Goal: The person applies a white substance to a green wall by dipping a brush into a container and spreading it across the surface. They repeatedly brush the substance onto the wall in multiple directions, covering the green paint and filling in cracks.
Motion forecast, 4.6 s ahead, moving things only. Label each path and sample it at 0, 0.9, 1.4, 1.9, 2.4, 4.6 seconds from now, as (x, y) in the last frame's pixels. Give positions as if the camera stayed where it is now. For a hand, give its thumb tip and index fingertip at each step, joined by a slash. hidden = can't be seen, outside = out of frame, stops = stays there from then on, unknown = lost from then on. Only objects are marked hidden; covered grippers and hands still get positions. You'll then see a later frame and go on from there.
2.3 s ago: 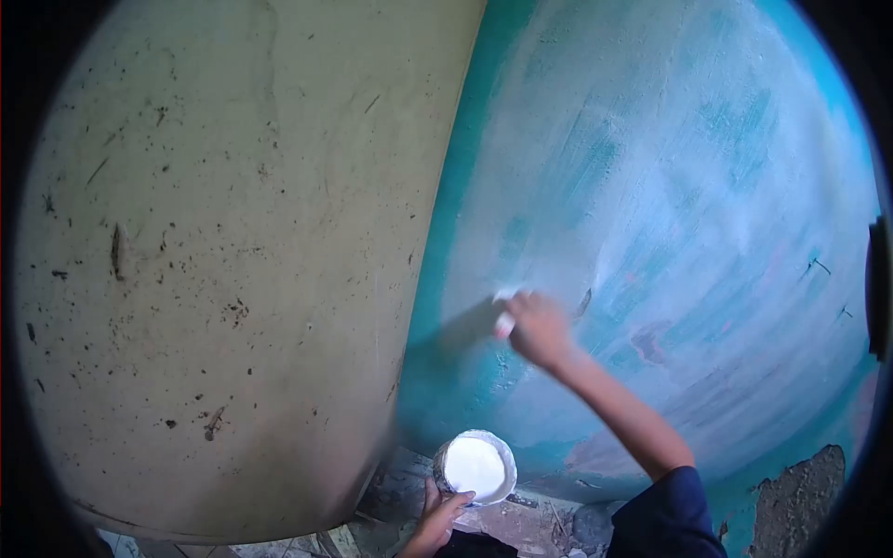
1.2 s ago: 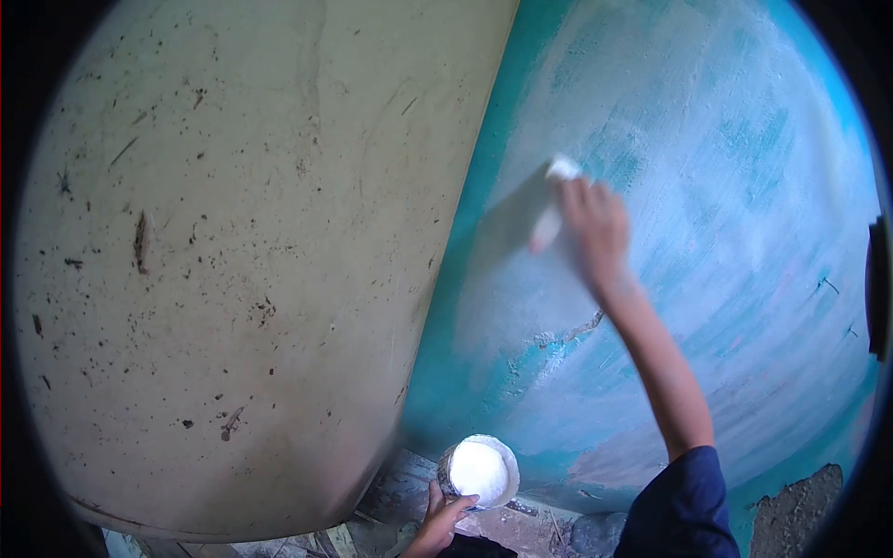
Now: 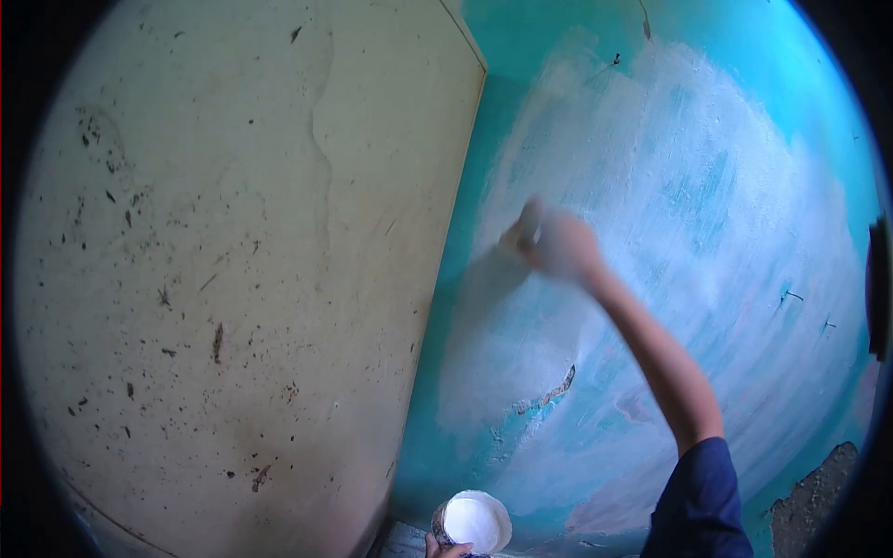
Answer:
small tub of white paint: (472, 525) (470, 522) (465, 525) (473, 496) (502, 506) (431, 501)
paintbrush with red-tipped handle: (525, 232) (544, 111) (460, 359) (542, 463) (565, 492) (559, 82)
left hand: (467, 524)/(453, 507) (463, 524)/(457, 516) (462, 546)/(459, 542) (472, 529)/(441, 502) (501, 540)/(472, 515) (423, 537)/(430, 526)
right hand: (518, 238)/(538, 240) (548, 112)/(547, 108) (470, 366)/(467, 356) (529, 463)/(529, 455) (557, 484)/(556, 480) (560, 72)/(558, 64)

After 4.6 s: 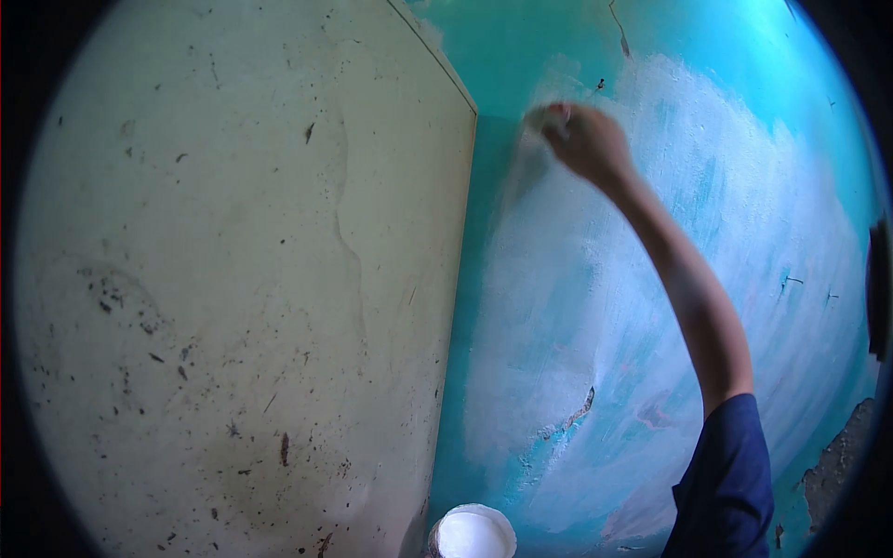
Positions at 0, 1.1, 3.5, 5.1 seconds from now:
small tub of white paint: (473, 534) (475, 533) hidden (472, 554)
paintbrush with red-tipped handle: (550, 119) (500, 281) hidden (482, 386)
right hand: (550, 109)/(546, 100) (510, 271)/(500, 253) unknown

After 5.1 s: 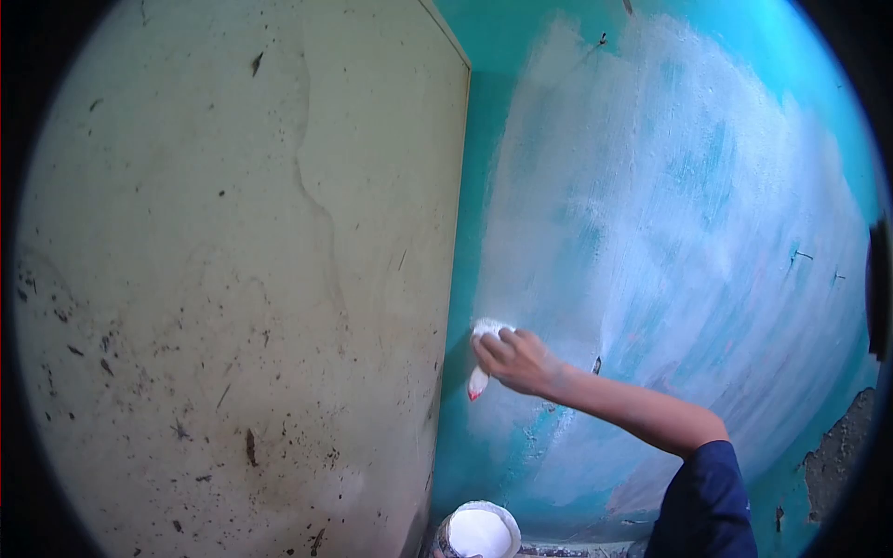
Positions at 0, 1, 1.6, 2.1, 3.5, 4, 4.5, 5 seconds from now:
small tub of white paint: (477, 533) (469, 542) (472, 548) (475, 548) (465, 553) (478, 524) (496, 518) (520, 518)
paintbrush with red-tipped handle: (484, 357) (477, 340) (458, 430) (473, 361) (497, 460) (514, 506) (564, 498) (635, 456)
left hand: (476, 555)/(474, 549) outside/(468, 555) outside outside outside (476, 554)/(454, 532) (486, 554)/(465, 526) (509, 546)/(510, 537)
right hand: (495, 349)/(484, 329) (479, 347)/(473, 338) (466, 431)/(458, 419) (484, 360)/(476, 340) (486, 461)/(487, 451) (505, 510)/(510, 499) (554, 496)/(555, 489) (631, 452)/(635, 443)

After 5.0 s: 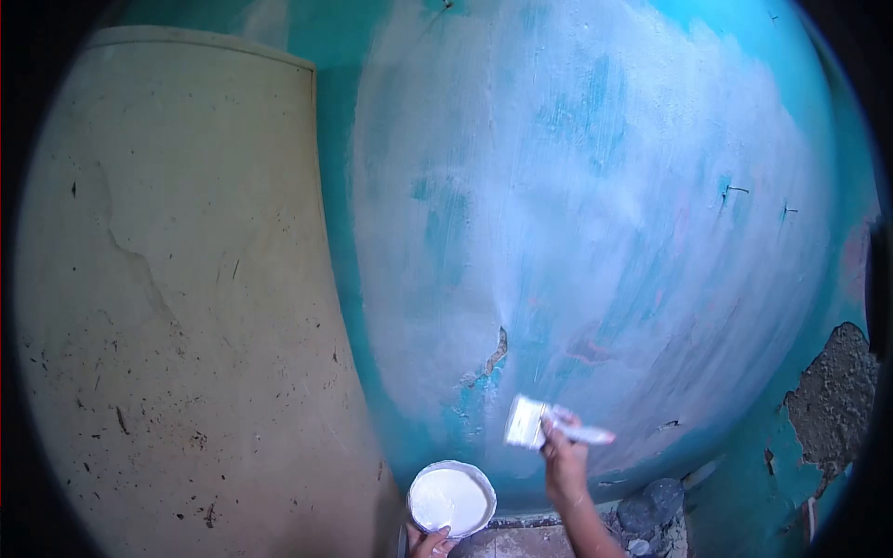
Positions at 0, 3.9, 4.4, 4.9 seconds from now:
small tub of white paint: (451, 501) hidden hidden (490, 474)
paintbrush with red-tipped handle: (555, 428) hidden hidden (520, 197)

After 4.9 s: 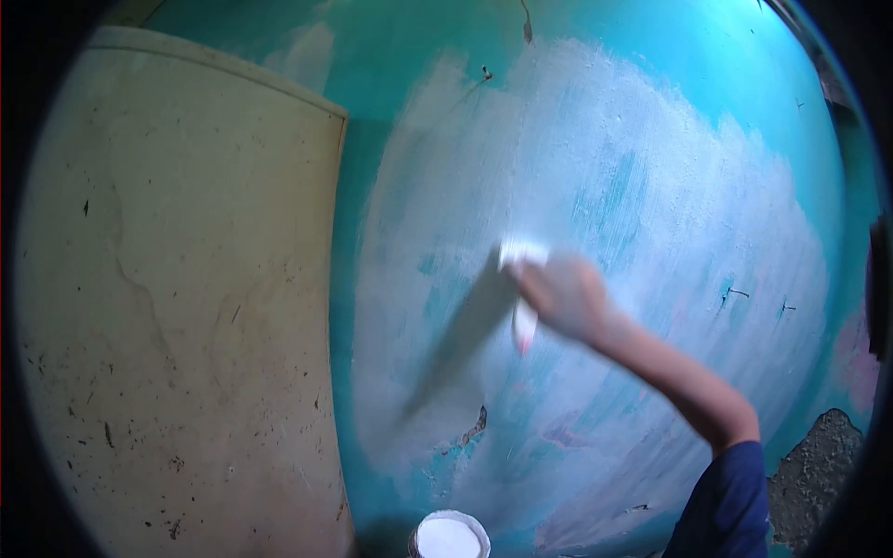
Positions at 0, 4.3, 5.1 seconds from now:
small tub of white paint: (449, 538) (504, 557) outside
paintbrush with red-tipped handle: (523, 293) (641, 315) (569, 401)
left hand: outside/(444, 557) outside outside
right hand: (517, 321)/(507, 308) (635, 331)/(633, 317) (575, 412)/(567, 399)

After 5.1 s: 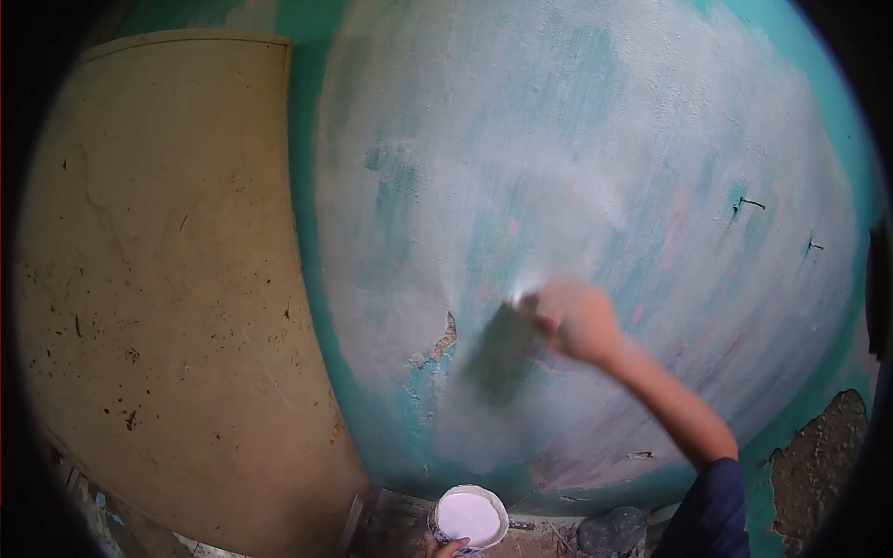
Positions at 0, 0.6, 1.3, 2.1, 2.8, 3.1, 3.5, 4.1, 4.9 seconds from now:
small tub of white paint: (467, 519) (412, 516) (389, 517) (380, 487) (392, 494) (392, 497) (394, 500) (392, 508) (370, 512)
paintbrush with red-tipped handle: (536, 308) (479, 390) (455, 336) (444, 486) (437, 510) (447, 516) (469, 518) (493, 497) (469, 431)
left hand: (458, 541)/(465, 536) (397, 536)/(406, 532) (374, 537)/(385, 534) (366, 516)/(355, 494) (383, 528)/(367, 496) (382, 530)/(366, 498) (383, 534)/(364, 500) (379, 538)/(365, 508) (360, 539)/(340, 511)
right hand: (543, 323)/(532, 305) (480, 388)/(471, 371) (461, 334)/(444, 316) (429, 480)/(437, 471) (426, 507)/(436, 498) (436, 509)/(447, 500) (468, 510)/(471, 502) (490, 490)/(499, 481) (473, 434)/(469, 418)

